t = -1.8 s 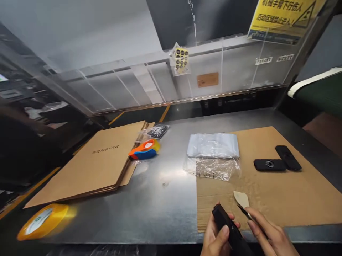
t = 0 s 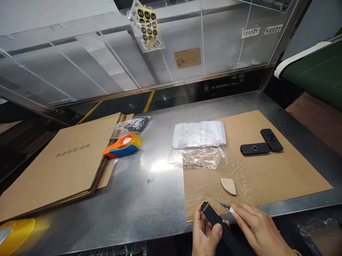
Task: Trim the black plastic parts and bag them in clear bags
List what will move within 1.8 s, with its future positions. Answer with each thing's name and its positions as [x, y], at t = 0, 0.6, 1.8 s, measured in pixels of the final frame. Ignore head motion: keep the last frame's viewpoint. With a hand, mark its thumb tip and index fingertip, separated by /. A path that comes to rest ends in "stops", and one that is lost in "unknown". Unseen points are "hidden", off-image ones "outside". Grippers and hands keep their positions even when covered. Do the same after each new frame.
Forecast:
black plastic part: [220, 226] [221, 229] [230, 232]
white craft knife: [232, 210] [228, 218] [244, 205]
left hand: [217, 227]/[207, 205] [219, 230]/[209, 207] [229, 235]/[221, 209]
right hand: [237, 214]/[226, 205] [233, 225]/[223, 209] [253, 188]/[246, 183]

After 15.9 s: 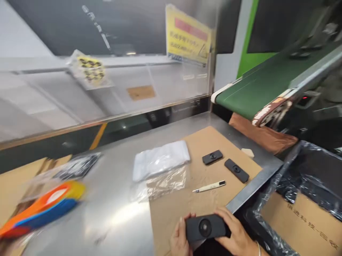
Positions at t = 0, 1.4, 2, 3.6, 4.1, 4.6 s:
black plastic part: [206, 228] outside outside hidden hidden outside
left hand: [184, 216]/[190, 220] outside outside unknown
right hand: [216, 242]/[210, 216] [189, 239]/outside outside unknown

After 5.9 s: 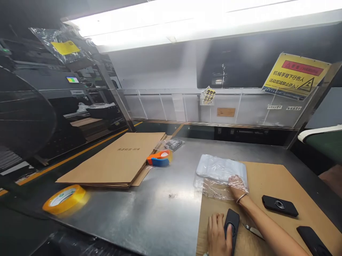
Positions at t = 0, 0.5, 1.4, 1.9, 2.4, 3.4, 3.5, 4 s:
black plastic part: [231, 228] [231, 228] [231, 228] [231, 228] [231, 228] [232, 230] [231, 229] [238, 254]
small clear plastic bag: hidden [225, 176] [230, 186] [228, 196] [234, 206] [214, 210] [213, 210] [214, 205]
left hand: [229, 226]/[225, 215] [224, 187]/[225, 180] [229, 190]/[228, 187] [226, 197]/[225, 200] [228, 214]/[226, 211] [211, 222]/[211, 219] [210, 221]/[210, 219] [215, 221]/[215, 218]
right hand: [225, 181]/[226, 177] [228, 179]/[229, 176] [236, 194]/[232, 193] [239, 205]/[236, 210] [243, 216]/[240, 219] [227, 245]/[237, 229] [226, 247]/[237, 228] outside

